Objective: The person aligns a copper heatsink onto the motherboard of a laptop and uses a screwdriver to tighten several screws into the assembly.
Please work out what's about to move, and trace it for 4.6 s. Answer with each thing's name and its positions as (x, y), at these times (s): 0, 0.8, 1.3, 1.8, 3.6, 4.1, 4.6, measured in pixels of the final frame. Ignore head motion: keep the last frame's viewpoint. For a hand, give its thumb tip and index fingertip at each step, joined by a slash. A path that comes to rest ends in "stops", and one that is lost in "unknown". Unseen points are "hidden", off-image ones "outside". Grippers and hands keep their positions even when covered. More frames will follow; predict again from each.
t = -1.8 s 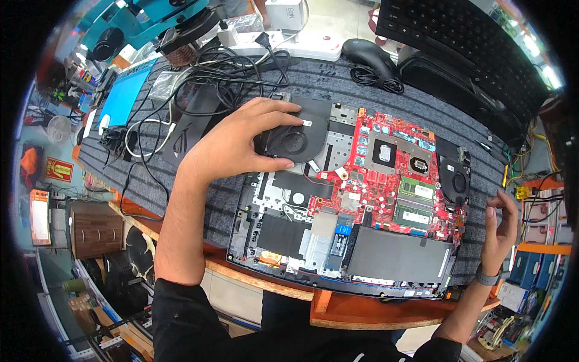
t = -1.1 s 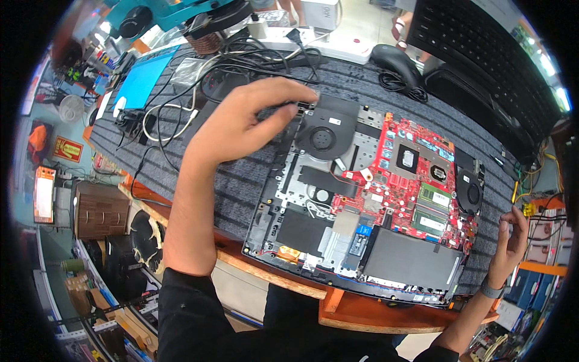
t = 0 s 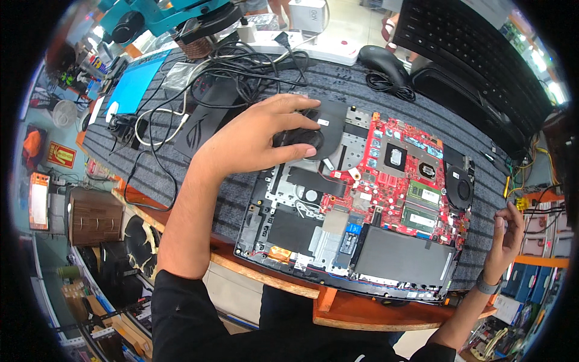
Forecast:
copper heatsink with heat pipes: hidden hidden hidden hidden outside outside (176, 356)
left hand: (305, 155)/(316, 124) (312, 152)/(315, 133) (330, 147)/(325, 124) (180, 291)/(194, 272) outside outside outside/(189, 357)
right hand: (499, 220)/(508, 204) (498, 216)/(506, 201) (495, 192)/(494, 184) (486, 181)/(482, 173) unknown

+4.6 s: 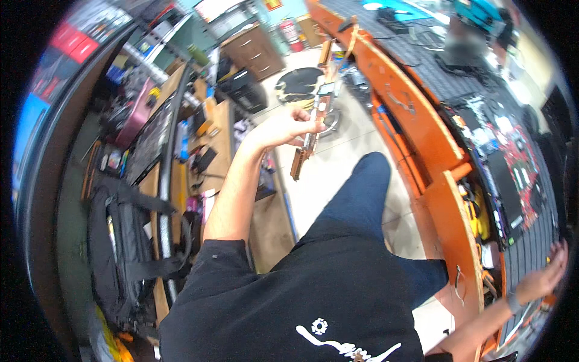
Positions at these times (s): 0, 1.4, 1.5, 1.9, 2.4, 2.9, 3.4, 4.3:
copper heatsink with heat pipes: (320, 107) (544, 286) hidden hidden (518, 142) (509, 129) (510, 128) (511, 133)
left hand: (323, 128)/(312, 126) (507, 296)/(526, 245) (512, 306)/(530, 255) (523, 183)/(526, 143) (495, 70)/(495, 69) (482, 90)/(487, 84) (481, 89)/(488, 83) (472, 95)/(489, 88)
right hand: (557, 253)/(561, 240) (514, 299)/(545, 251) (521, 308)/(548, 264) unknown

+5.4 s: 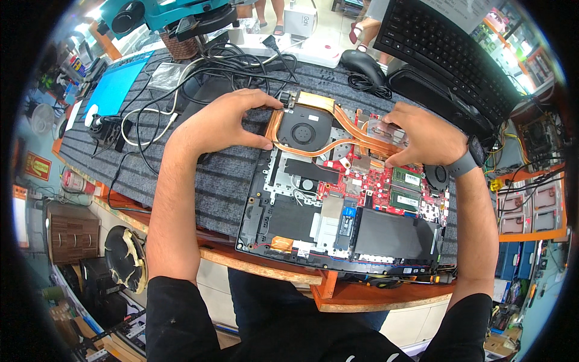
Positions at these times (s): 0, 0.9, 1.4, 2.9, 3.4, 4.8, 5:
copper heatsink with heat pipes: (360, 138) (361, 141) (357, 141) (369, 142) stops
left hand: (265, 146)/(282, 104) (305, 142)/(311, 106) (338, 142)/(347, 125) (335, 140)/(349, 124) (336, 144)/(351, 125) (317, 153)/(345, 139) (315, 153)/(343, 143)
right hand: (394, 163)/(391, 124) (390, 162)/(391, 124) (387, 164)/(389, 127) (435, 152)/(431, 137) (435, 152)/(432, 138) (429, 169)/(411, 158) (427, 169)/(411, 160)

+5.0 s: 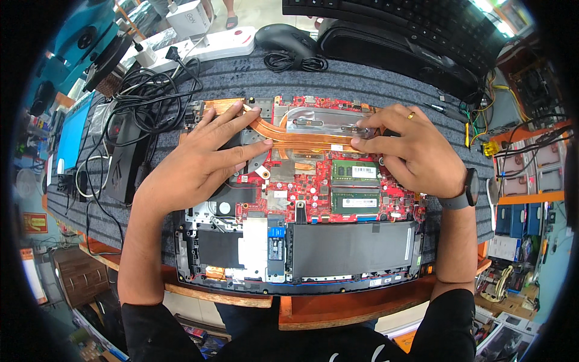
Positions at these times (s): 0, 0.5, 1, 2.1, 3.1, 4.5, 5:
black-handled screwdriver: (451, 113) (451, 113) hidden (469, 124) (441, 160) (422, 147) (456, 153)
left hand: (234, 165)/(265, 145) (235, 168)/(266, 147) (246, 180)/(264, 144) (193, 131)/(198, 113) (191, 137)/(201, 116) stops
right hand: (388, 152)/(363, 144) (375, 154)/(346, 142) (438, 102)/(430, 90) (468, 117)/(461, 115) (434, 163)/(428, 147) (411, 155)/(415, 144) (441, 155)/(448, 160)

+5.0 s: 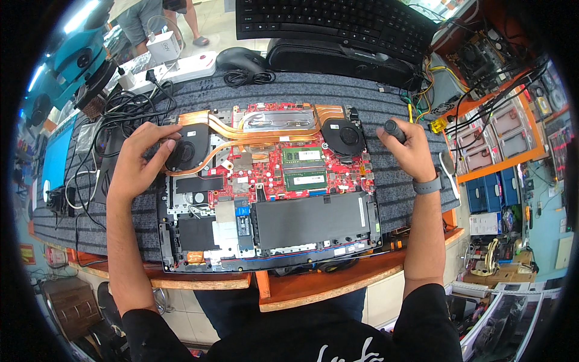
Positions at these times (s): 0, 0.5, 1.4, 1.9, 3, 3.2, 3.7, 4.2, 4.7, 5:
black-handled screwdriver: (394, 130) (403, 129) (412, 113) (414, 111) (407, 119) (416, 118) (402, 90) (274, 120) (240, 133) (216, 93)
tiny metal screw: hidden hidden hidden hidden hidden hidden hidden (233, 172) (205, 166) (199, 148)
left hand: (168, 144)/(177, 127) (167, 157)/(184, 123) (161, 140)/(167, 130) (164, 102)/(164, 94) (196, 106)/(194, 102) (200, 108)/(199, 104) (216, 139)/(211, 130) (228, 176)/(222, 164) (224, 168)/(215, 153) (223, 152)/(213, 137)
right hand: (379, 134)/(388, 138) (389, 130)/(401, 139) (412, 115)/(407, 110) (414, 110)/(431, 90) (409, 110)/(420, 89) (418, 108)/(430, 91) (412, 97)/(434, 53) (268, 154)/(319, 18) (245, 161)/(227, 66) (229, 127)/(216, 37)

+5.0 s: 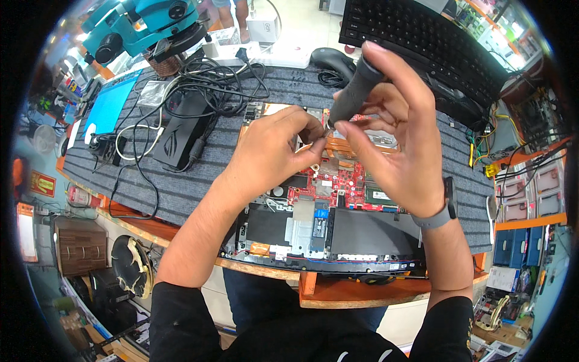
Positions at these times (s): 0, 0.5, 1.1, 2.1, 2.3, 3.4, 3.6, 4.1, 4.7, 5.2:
tiny metal screw: (322, 138) (341, 129) stops
left hand: (317, 146)/(313, 130) (292, 111)/(289, 106) (307, 143)/(317, 125) (282, 85)/(282, 76) (292, 91)/(291, 87) (289, 100)/(284, 95) (288, 107)/(289, 97) (286, 105)/(289, 96) (282, 98)/(284, 91) (281, 95)/(283, 92)
right hand: (349, 127)/(374, 46) (360, 111)/(376, 57) (356, 102)/(361, 62) (350, 95)/(367, 88) (351, 95)/(365, 84) (356, 96)/(369, 82) (347, 97)/(366, 85) (349, 94)/(367, 80) (362, 95)/(365, 77) (361, 95)/(370, 80)

